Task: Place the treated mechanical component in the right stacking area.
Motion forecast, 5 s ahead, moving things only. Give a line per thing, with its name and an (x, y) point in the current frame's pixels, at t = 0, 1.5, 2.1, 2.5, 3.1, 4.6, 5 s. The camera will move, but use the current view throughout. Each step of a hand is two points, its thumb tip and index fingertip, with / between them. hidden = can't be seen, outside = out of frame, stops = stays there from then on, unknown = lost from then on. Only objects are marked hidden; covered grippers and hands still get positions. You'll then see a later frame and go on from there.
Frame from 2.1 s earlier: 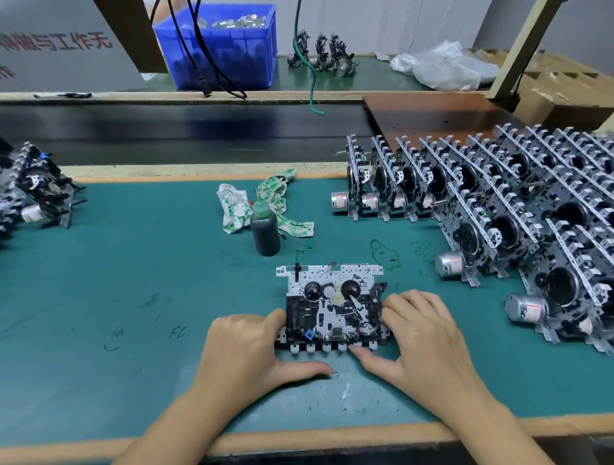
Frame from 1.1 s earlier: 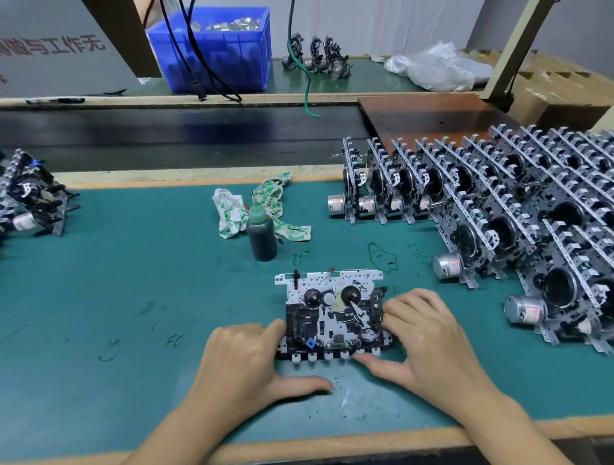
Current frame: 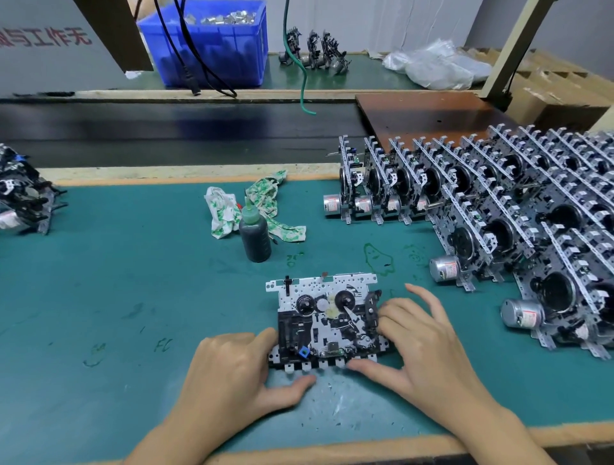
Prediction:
metal cassette mechanism with motor: (325, 322) (320, 323) (294, 321) (300, 317) (305, 314) stops
left hand: (310, 377)/(259, 371) (318, 373)/(264, 371) (245, 276)/(213, 342) (317, 292)/(314, 281) (327, 301)/(333, 279) (326, 301)/(332, 300) (332, 300)/(335, 268)
right hand: (345, 353)/(382, 340) (342, 352)/(377, 341) (323, 279)/(360, 340) (320, 335)/(321, 294) (318, 332)/(317, 296) (314, 327)/(315, 279) (314, 328)/(316, 296)

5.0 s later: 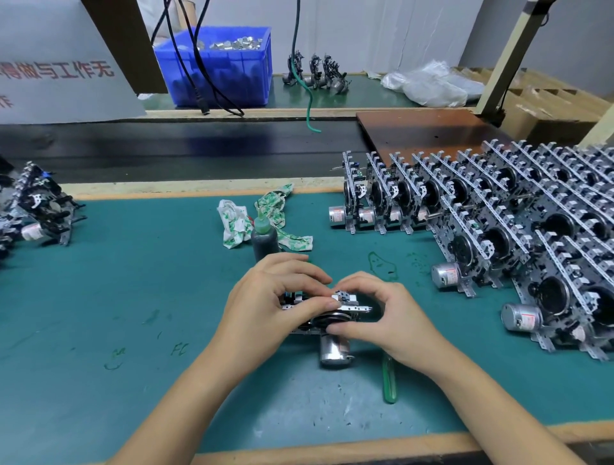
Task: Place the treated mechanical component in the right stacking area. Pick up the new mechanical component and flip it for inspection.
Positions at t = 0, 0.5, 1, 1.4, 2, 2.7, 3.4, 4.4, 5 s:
metal cassette mechanism with motor: (319, 317) (320, 317) (321, 318) (311, 315) (336, 277) (320, 190) hidden (325, 192) (325, 192)
metal cassette mechanism with motor: (46, 205) (46, 205) (46, 205) (46, 205) (46, 205) (46, 205) (46, 205) (58, 219) (241, 302)
left hand: (342, 302)/(344, 272) (338, 300)/(342, 274) (337, 297)/(341, 296) (282, 307)/(273, 294) (353, 308)/(341, 291) (303, 210)/(306, 206) (235, 225)/(238, 205) (53, 205)/(47, 204) (228, 323)/(260, 296)
right hand: (324, 331)/(325, 300) (346, 331)/(353, 308) (356, 315)/(352, 296) (300, 305)/(334, 294) (321, 249)/(356, 270) (317, 159)/(330, 173) (188, 137)/(213, 158) (31, 171)/(19, 169) (251, 323)/(260, 285)

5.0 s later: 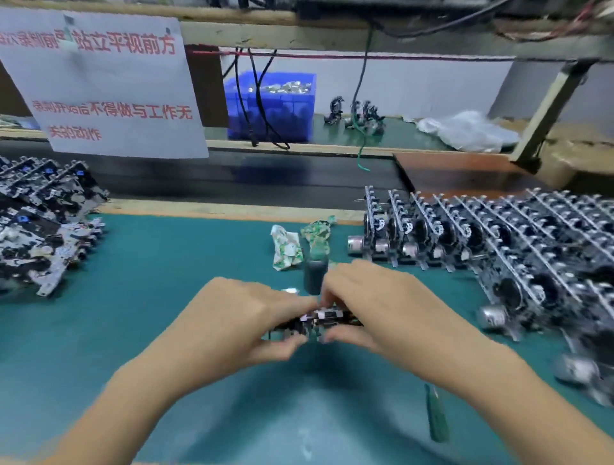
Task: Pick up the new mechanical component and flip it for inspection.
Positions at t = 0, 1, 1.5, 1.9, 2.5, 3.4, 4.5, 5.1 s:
metal cassette mechanism with motor: (313, 321) (382, 332) (384, 331) (385, 331) (380, 336) (343, 305) (343, 301) (359, 318)
dark dropper bottle with green cap: (316, 268) (316, 268) (316, 268) (316, 268) (316, 268) hidden (380, 249) (432, 267)
left hand: (298, 339)/(325, 318) (373, 387)/(358, 289) (371, 381)/(359, 289) (372, 391)/(359, 292) (365, 382)/(365, 293) (316, 271)/(371, 283) (331, 262)/(380, 279) (336, 278)/(382, 300)
right hand: (316, 342)/(327, 307) (416, 319)/(413, 326) (415, 310)/(408, 325) (420, 314)/(407, 324) (386, 380)/(365, 292) (360, 340)/(358, 340) (371, 265)/(368, 262) (431, 257)/(424, 260)

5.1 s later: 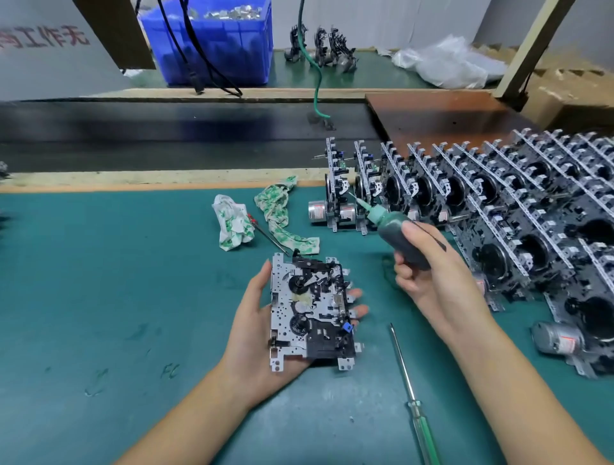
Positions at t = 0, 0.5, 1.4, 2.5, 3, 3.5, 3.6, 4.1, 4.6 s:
dark dropper bottle with green cap: (403, 238) (409, 255) (407, 256) (376, 244) (383, 250) stops
green-handled screwdriver: (413, 403) (413, 403) (413, 403) (413, 403) (413, 403) (405, 353) (404, 346) (400, 348) (395, 346)
left hand: (285, 263)/(346, 280) (277, 262)/(342, 281) (279, 266)/(340, 281) (270, 259)/(338, 281) (272, 261)/(338, 278) (274, 262)/(337, 278) stops
right hand: (402, 227)/(395, 228) (418, 223)/(400, 253) (408, 227)/(404, 253) (359, 255)/(377, 227) (381, 280)/(402, 288) (359, 290)/(364, 312) (341, 292)/(354, 321) (340, 315)/(366, 353) (341, 314)/(357, 354)

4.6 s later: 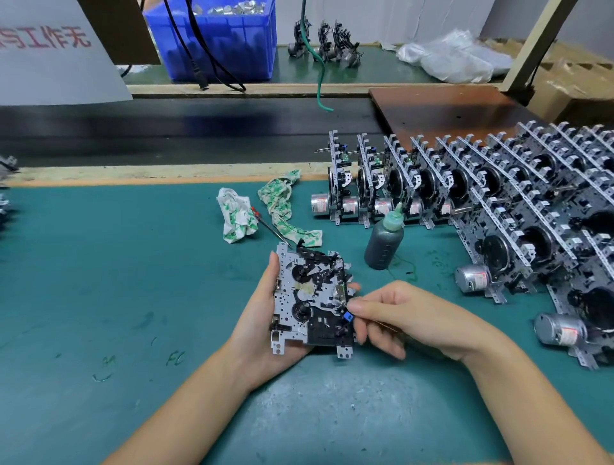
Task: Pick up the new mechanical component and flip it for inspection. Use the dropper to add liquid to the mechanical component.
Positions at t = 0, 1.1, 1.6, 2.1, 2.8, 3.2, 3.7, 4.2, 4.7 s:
metal cassette mechanism with motor: (313, 300) (315, 300) (321, 303) (316, 290) (296, 298) (299, 309) (328, 328) (335, 309) (337, 307)
green-handled screwdriver: (395, 333) (402, 342) (412, 340) (409, 323) (400, 302) (368, 284) (407, 345) hidden hidden
left hand: (280, 254)/(342, 274) (284, 254)/(344, 275) (289, 255)/(348, 276) (263, 235)/(338, 264) (270, 238)/(333, 271) (291, 247)/(345, 282) (277, 244)/(336, 297) (333, 351)/(271, 348) (334, 351)/(272, 353)
right hand: (343, 304)/(358, 342) (342, 300)/(382, 350) (343, 300)/(395, 346) (363, 275)/(377, 317) (361, 262)/(353, 297) (359, 282)/(344, 244) (361, 360)/(385, 318) (364, 342)/(393, 319) (357, 348)/(394, 333)

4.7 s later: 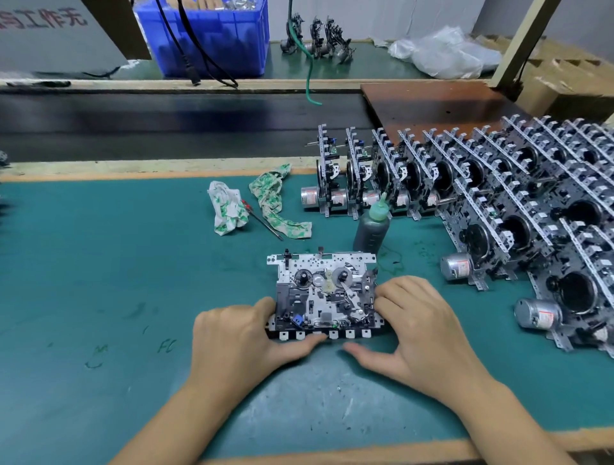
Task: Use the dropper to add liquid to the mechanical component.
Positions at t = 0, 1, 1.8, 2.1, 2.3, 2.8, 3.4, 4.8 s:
left hand: (321, 336)/(261, 340) (316, 325)/(261, 339) (327, 356)/(266, 345) (320, 343)/(266, 339) (325, 357)/(263, 343) (326, 347)/(269, 346) (325, 356)/(268, 342) (322, 348)/(273, 337)
right hand: (343, 333)/(380, 319) (349, 337)/(383, 324) (351, 331)/(384, 328) (344, 339)/(379, 333) (350, 329)/(382, 326) (353, 334)/(387, 325) (352, 332)/(386, 324) (359, 324)/(390, 319)

